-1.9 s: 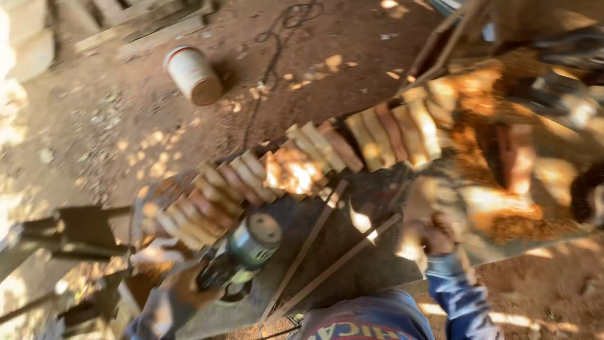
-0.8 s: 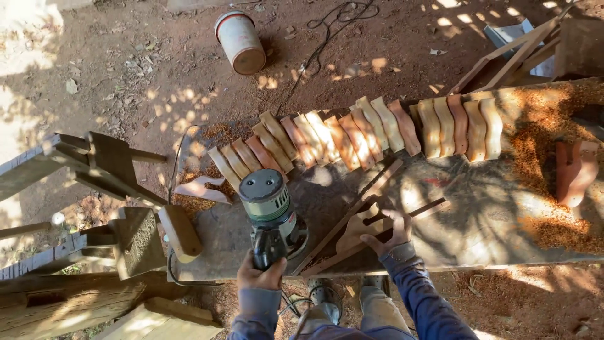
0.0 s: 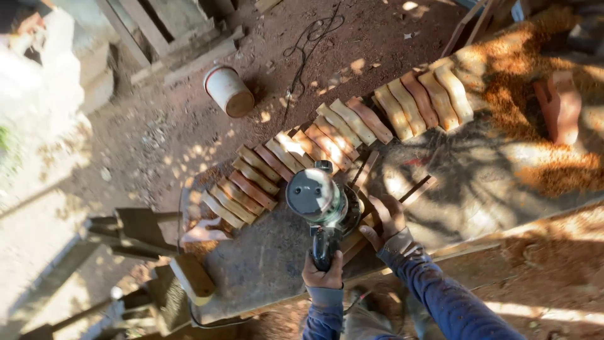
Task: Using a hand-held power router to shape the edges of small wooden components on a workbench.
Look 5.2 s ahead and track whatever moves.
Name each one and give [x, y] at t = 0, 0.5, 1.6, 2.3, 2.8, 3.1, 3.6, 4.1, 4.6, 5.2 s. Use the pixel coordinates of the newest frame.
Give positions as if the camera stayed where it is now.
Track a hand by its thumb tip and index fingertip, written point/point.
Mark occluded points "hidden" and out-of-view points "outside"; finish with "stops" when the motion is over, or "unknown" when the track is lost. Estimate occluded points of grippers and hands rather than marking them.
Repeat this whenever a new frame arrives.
green and silver power router: [321, 206] [314, 200] [315, 196] [319, 194] [324, 192] [323, 192] [323, 193] [321, 199] [318, 207] [311, 212]
pale curved wooden piece: [366, 225] [362, 223] [348, 215] [358, 219] [356, 215] [362, 218] [360, 218] [365, 225] [360, 220] [359, 216]
left hand: [337, 252]/[327, 247] [324, 251]/[315, 244] [316, 246]/[310, 239] [318, 245]/[313, 236] [319, 244]/[318, 235] [320, 242]/[317, 235] [321, 244]/[317, 237] [318, 250]/[315, 241] [319, 257]/[316, 252] [315, 263]/[311, 257]
right hand: [361, 225]/[373, 197] [359, 215]/[365, 195] [372, 193]/[359, 192] [369, 206]/[363, 200] [358, 212]/[359, 200] [367, 207]/[367, 202] [359, 215]/[360, 203] [375, 211]/[381, 202] [349, 223]/[351, 209] [348, 231]/[348, 218]

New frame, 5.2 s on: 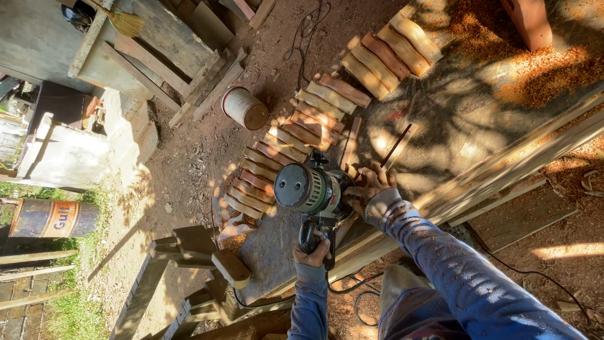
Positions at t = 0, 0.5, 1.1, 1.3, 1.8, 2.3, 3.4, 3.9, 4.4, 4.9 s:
green and silver power router: [311, 194] [308, 201] [307, 211] [308, 212] [306, 216] [306, 217] [289, 235] [285, 241] [289, 241] [294, 236]
pale curved wooden piece: [357, 185] [359, 181] [361, 176] [362, 174] [360, 173] [359, 173] [366, 205] [343, 182] [366, 190] [363, 191]
left hand: [326, 239]/[321, 235] [328, 250]/[320, 242] [336, 257]/[327, 249] [337, 258]/[328, 250] [336, 260]/[327, 253] [337, 262]/[327, 255] [283, 279]/[274, 265] [285, 286]/[278, 268] [292, 286]/[284, 266] [301, 286]/[291, 268]
right hand: [349, 202]/[347, 190] [352, 207]/[347, 197] [351, 208]/[345, 201] [350, 208]/[345, 201] [352, 210]/[344, 202] [351, 211]/[343, 202] [386, 196]/[377, 184] [353, 193]/[336, 184] [366, 205]/[364, 190] [362, 214]/[347, 171]

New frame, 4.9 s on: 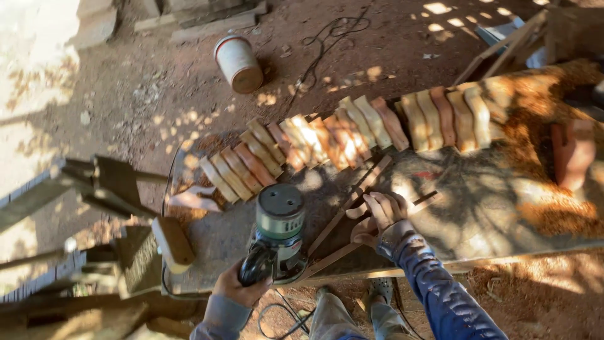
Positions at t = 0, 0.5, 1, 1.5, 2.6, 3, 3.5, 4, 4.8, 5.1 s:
green and silver power router: [277, 231] [292, 204] [344, 184] [323, 182] [313, 183] [312, 184] [310, 186] [315, 185] [334, 177] [340, 174]
pale curved wooden piece: [370, 222] [373, 215] [378, 209] [362, 207] [357, 205] [359, 206] [352, 205] [364, 209] [384, 213] [383, 206]
left hand: [267, 287]/[259, 263] [291, 253]/[280, 233] [336, 234]/[330, 223] [321, 233]/[315, 224] [309, 236]/[306, 229] [305, 236]/[303, 228] [306, 238]/[304, 229] [309, 236]/[309, 230] [320, 223]/[318, 218] [327, 221]/[324, 216]
right hand: [356, 242]/[364, 197] [372, 227]/[383, 202] [366, 211]/[375, 189] [351, 211]/[357, 194] [339, 219]/[350, 194] [342, 214]/[353, 193] [336, 217]/[344, 193] [355, 214]/[363, 190] [386, 208]/[397, 195] [374, 210]/[380, 198]

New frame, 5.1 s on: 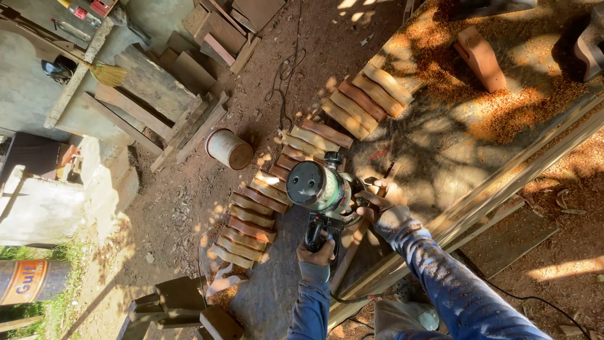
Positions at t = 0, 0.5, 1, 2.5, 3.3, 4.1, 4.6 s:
green and silver power router: [321, 194] [327, 190] [336, 184] stops
pale curved wooden piece: [367, 201] [376, 196] [383, 195] stops
left hand: [331, 239]/[327, 236] [336, 237]/[332, 233] [343, 234]/[340, 228] stops
right hand: [361, 208]/[361, 195] [360, 201]/[364, 185] [372, 198]/[376, 192] [384, 192]/[380, 189] stops

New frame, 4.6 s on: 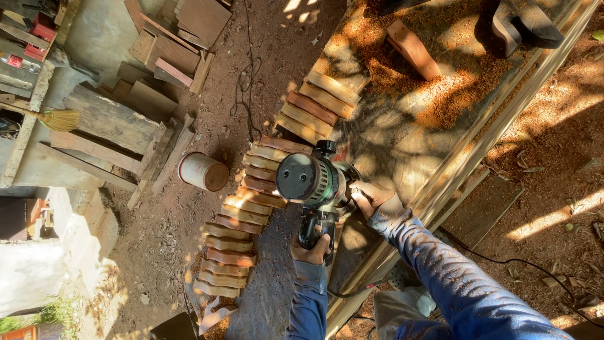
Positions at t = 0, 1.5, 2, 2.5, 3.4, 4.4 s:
green and silver power router: [312, 186] [299, 201] [292, 206] [294, 213] [293, 221] [290, 229]
pale curved wooden piece: [358, 194] [347, 209] [341, 211] stops
left hand: [326, 234]/[320, 229] [315, 249]/[309, 244] [311, 251]/[306, 247] [314, 256]/[309, 252] [315, 266]/[309, 261] [314, 272]/[306, 264]
right hand: [352, 192]/[350, 186] [337, 218]/[336, 193] [329, 220]/[327, 197] [333, 225]/[331, 200] [332, 233]/[328, 208] [330, 236]/[323, 209]

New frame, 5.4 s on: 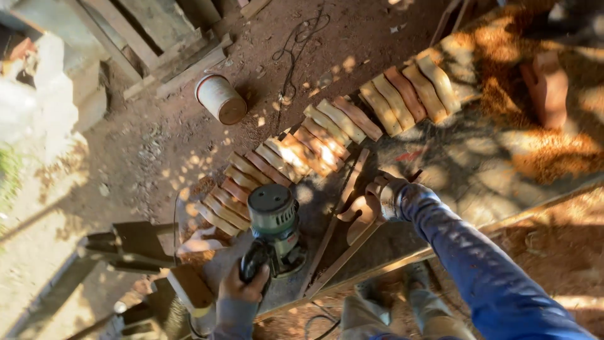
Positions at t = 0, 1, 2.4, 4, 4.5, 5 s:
green and silver power router: [274, 229] [300, 212] [291, 194] [294, 194] [300, 186] [312, 202]
pale curved wooden piece: [361, 213] [414, 229] [422, 230] [485, 80] stops
reddish curved wooden piece: [546, 90] [546, 90] [546, 90] [588, 82] [391, 180] [379, 209]
left hand: [267, 270]/[258, 261] [281, 230]/[273, 211] [270, 216]/[256, 189] [270, 222]/[267, 199] [286, 212]/[274, 188] [299, 244]/[293, 219]
right hand: [399, 196]/[392, 191] [425, 253]/[423, 228] [429, 238]/[431, 227] outside [406, 174]/[395, 160] [391, 197]/[389, 194]

